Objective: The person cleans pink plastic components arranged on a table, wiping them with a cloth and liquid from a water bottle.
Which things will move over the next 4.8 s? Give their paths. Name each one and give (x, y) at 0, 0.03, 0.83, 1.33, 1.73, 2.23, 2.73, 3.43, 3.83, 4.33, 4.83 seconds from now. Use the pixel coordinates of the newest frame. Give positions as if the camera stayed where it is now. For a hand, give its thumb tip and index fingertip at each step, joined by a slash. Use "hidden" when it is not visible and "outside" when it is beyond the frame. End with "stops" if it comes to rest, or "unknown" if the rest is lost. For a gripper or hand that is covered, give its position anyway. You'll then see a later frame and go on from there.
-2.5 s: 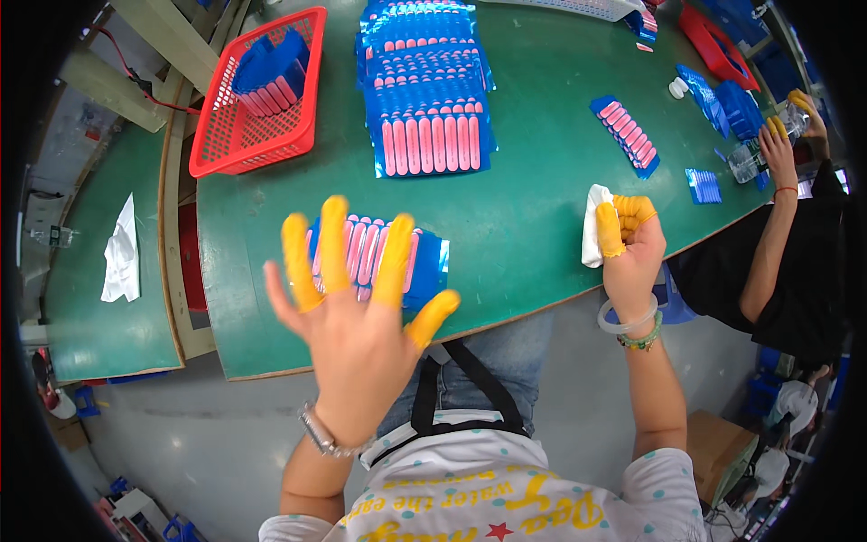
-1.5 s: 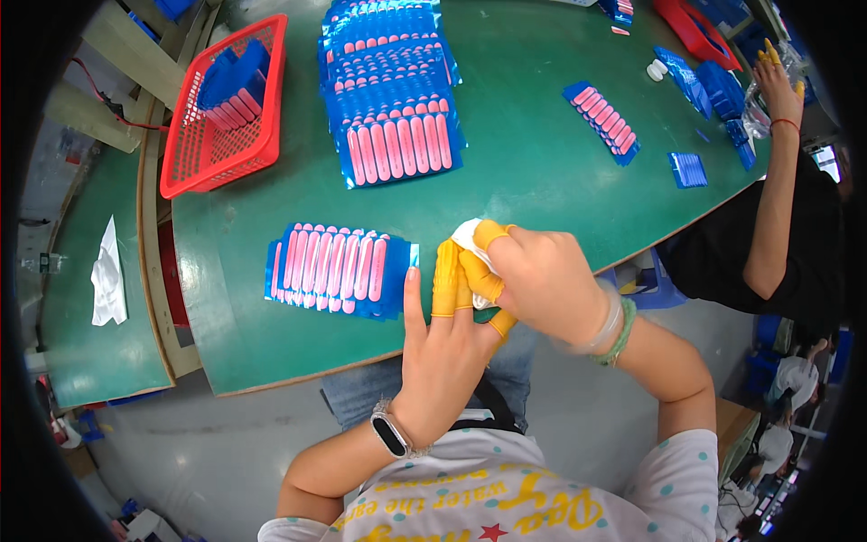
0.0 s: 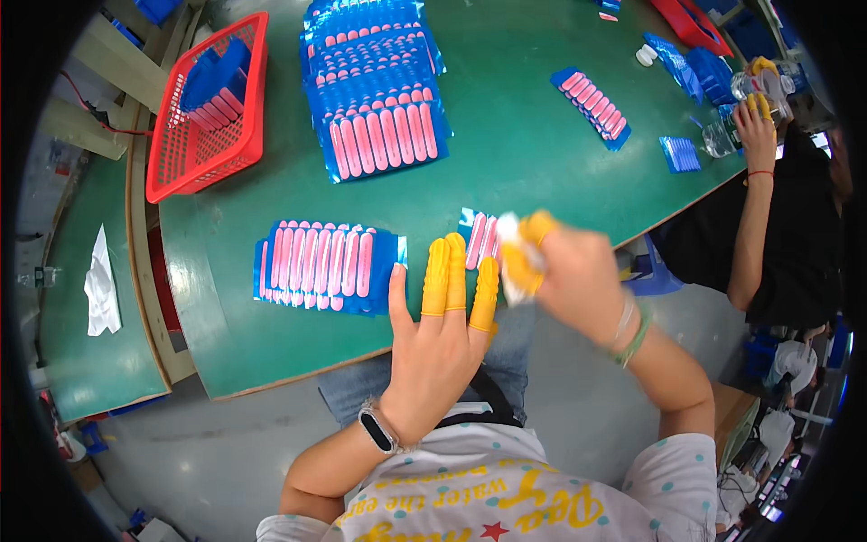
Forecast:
white wiping cloth: (511, 255) (524, 227) (543, 269) (564, 258) (528, 326) (568, 205) (562, 195) (450, 228) (479, 176) (473, 173) (466, 181)
blue film sheet with pink strips: (322, 263) (322, 263) (322, 263) (322, 263) (322, 263) (310, 258) (478, 213) (495, 232) stops
left hand: (486, 327)/(480, 267) (486, 327)/(481, 268) (479, 326)/(497, 274) (475, 313)/(511, 276) (483, 322)/(506, 275) (358, 324)/(312, 271) (499, 290)/(471, 230) (484, 309)/(511, 267) (479, 306)/(515, 266) (477, 304)/(510, 264) (480, 303)/(508, 268)
right hand: (508, 252)/(529, 244) (516, 237)/(537, 229) (538, 259)/(564, 250) (553, 253)/(573, 247) (525, 326)/(543, 309) (575, 194)/(582, 186) (565, 182)/(573, 173) (466, 221)/(474, 197) (475, 201)/(484, 180) (472, 211)/(480, 189) (479, 205)/(489, 188)

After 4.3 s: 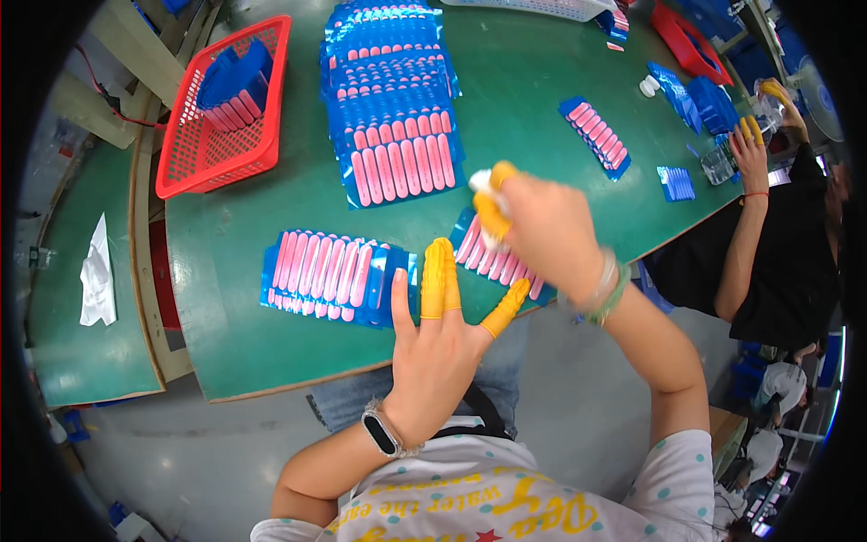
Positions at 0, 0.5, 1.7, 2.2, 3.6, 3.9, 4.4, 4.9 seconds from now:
white wiping cloth: (484, 196) (477, 204) (552, 248) (567, 260) (502, 229) (483, 192) (516, 200) (515, 257)
blue film sheet with pink strips: (322, 270) (322, 270) (322, 270) (322, 270) (496, 248) stops
left hand: (479, 322)/(513, 286) (482, 321)/(511, 289) (465, 321)/(503, 274) (471, 322)/(505, 274) (497, 337)/(514, 283) (483, 323)/(509, 280) (470, 315)/(500, 275) (476, 323)/(468, 269)
right hand: (480, 233)/(490, 212) (488, 227)/(499, 212) (538, 261)/(561, 256) (550, 267)/(573, 261) (498, 215)/(511, 201) (476, 209)/(485, 188) (501, 209)/(518, 197) (510, 253)/(531, 246)

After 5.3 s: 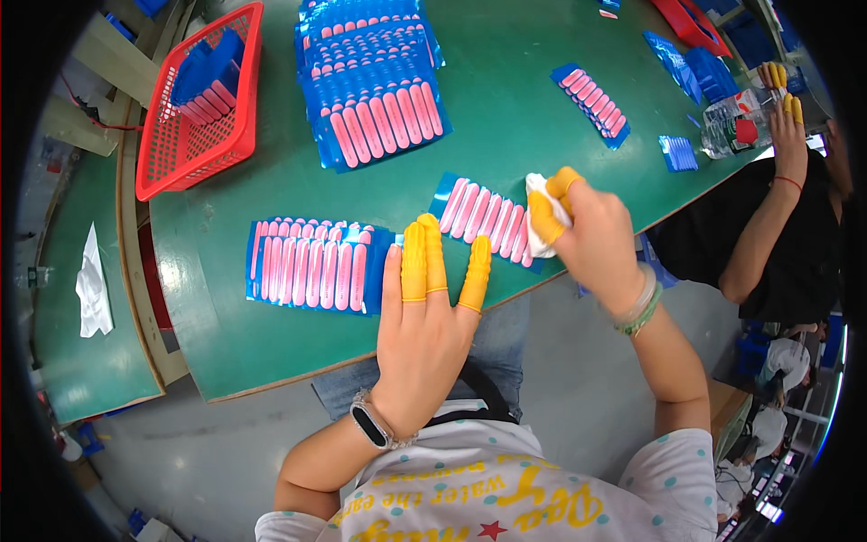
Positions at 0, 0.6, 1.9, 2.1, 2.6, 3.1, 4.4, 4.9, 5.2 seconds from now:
white wiping cloth: (540, 214) (544, 224) (541, 241) (526, 197) (531, 194) (542, 191) (531, 188) stops
blue film sheet with pink strips: (313, 272) (313, 272) (313, 272) (315, 259) (492, 196) (516, 220) stops
left hand: (461, 304)/(476, 249) (462, 298)/(499, 253) (381, 338)/(336, 291) (370, 317)/(322, 267) (478, 292)/(450, 226) (502, 301)/(501, 230) (491, 294)/(502, 233) (491, 293)/(500, 237) (490, 292)/(496, 238)
right hand: (524, 226)/(542, 214) (529, 232)/(552, 219) (539, 228)/(546, 222) (529, 184)/(533, 181) (537, 181)/(538, 177) (548, 183)/(552, 175) (538, 182)/(539, 173) stops

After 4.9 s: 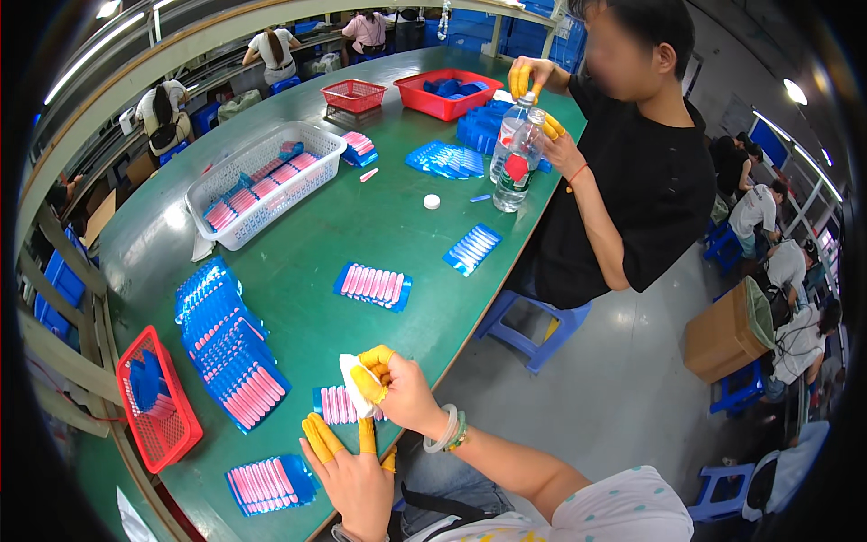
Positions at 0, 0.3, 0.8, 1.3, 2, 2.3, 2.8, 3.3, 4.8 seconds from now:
white wiping cloth: (355, 383) (354, 384) (353, 387) (341, 393) (343, 394) (342, 417) (375, 377) (397, 404) (408, 410)
left hand: (387, 452)/(363, 419) (386, 452)/(362, 420) (389, 454)/(363, 419) (388, 459)/(383, 422) (379, 458)/(388, 420) (378, 461)/(386, 423) (383, 461)/(354, 427) (380, 461)/(371, 426) (337, 508)/(291, 491)
right hand: (354, 374)/(357, 368) (353, 375)/(356, 369) (355, 380)/(358, 371) (339, 397)/(348, 384) (350, 396)/(352, 380) (358, 411)/(356, 399) (375, 392)/(380, 379) (393, 408)/(395, 395) (404, 404)/(407, 393)

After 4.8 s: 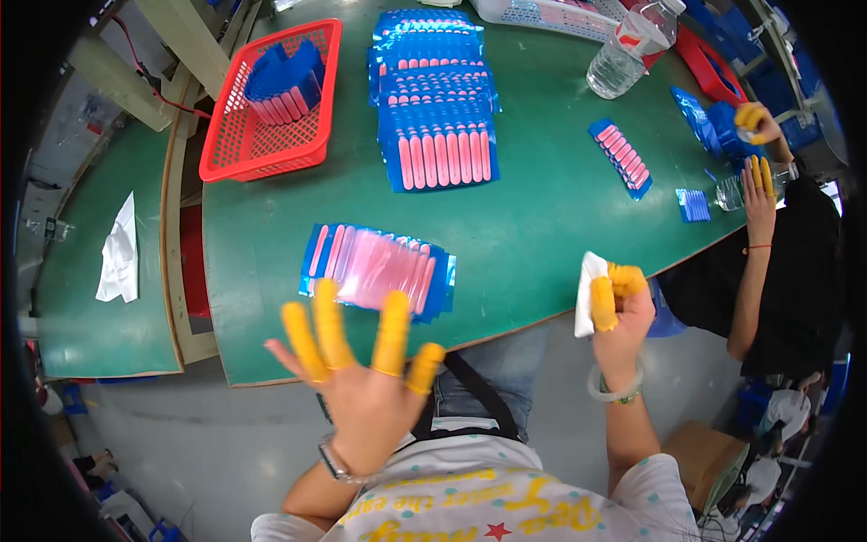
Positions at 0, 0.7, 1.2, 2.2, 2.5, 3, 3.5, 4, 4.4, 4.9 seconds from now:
white wiping cloth: (588, 291) (595, 252) (503, 218) (523, 285) (545, 269) (577, 264) (567, 296) (581, 330) (647, 260) (650, 249)
blue film sheet with pink strips: (379, 271) (523, 244) (527, 255) (527, 255) (527, 255) (527, 255) (527, 255) (527, 255) (557, 263) (576, 282)
left hand: (428, 348)/(395, 298) (534, 325)/(527, 268) (500, 324)/(533, 288) (495, 330)/(494, 275) (483, 319)/(517, 275) (472, 323)/(510, 283) (480, 333)/(517, 290) (516, 332)/(536, 287) (531, 351)/(538, 310) (530, 364)/(540, 320)
right hand: (593, 283)/(599, 274) (602, 242)/(606, 232) (507, 238)/(515, 214) (526, 280)/(542, 269) (542, 275)/(558, 264) (567, 259)/(583, 254) (561, 297)/(574, 273) (583, 320)/(591, 313) (649, 253)/(657, 239) (642, 254)/(656, 244)

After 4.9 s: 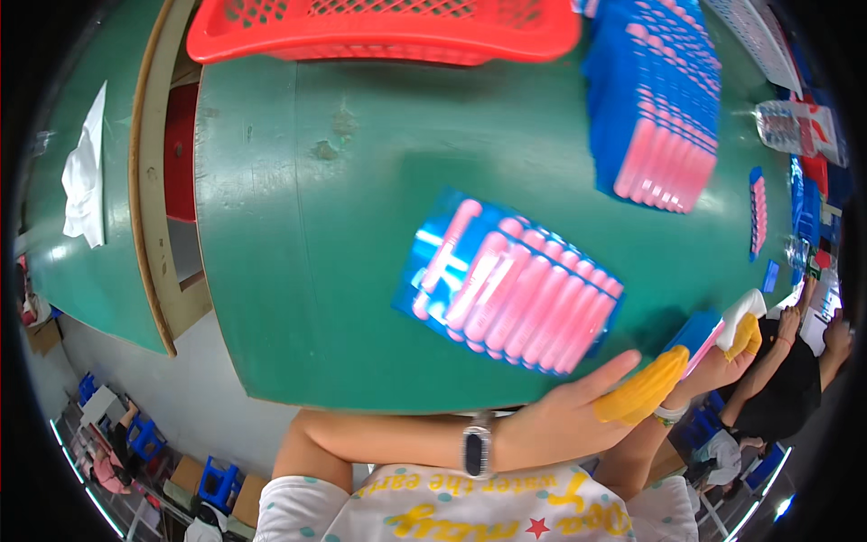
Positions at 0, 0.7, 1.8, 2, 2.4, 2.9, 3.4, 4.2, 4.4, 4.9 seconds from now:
white wiping cloth: (740, 317) (713, 300) (602, 344) (644, 346) (613, 319) (716, 313) (757, 360) (692, 398) (687, 393) (712, 337)
clear water bottle with red label: (797, 127) (797, 127) (797, 127) (797, 127) (797, 127) (797, 127) hidden (608, 369) (579, 442) (510, 490)
blue film sheet with pink strips: (696, 344) (669, 159) stops
stack of blue sheets with pink strips: (512, 289) (512, 289) (434, 293) (446, 297) (446, 305) (467, 315) stops
left hand: (624, 406)/(652, 366) (492, 362)/(639, 246) (387, 316)/(472, 183) (384, 312)/(477, 180) (387, 321)/(491, 192) (708, 311)/(798, 153) unknown
right hand: (733, 319)/(744, 314) (720, 307)/(730, 301) (629, 335)/(579, 246) (669, 333)/(630, 258) (645, 289)/(601, 229) (724, 313)/(725, 273) (761, 364)/(769, 336) (707, 404)/(736, 343) (704, 398)/(724, 340) (733, 344)/(739, 288)

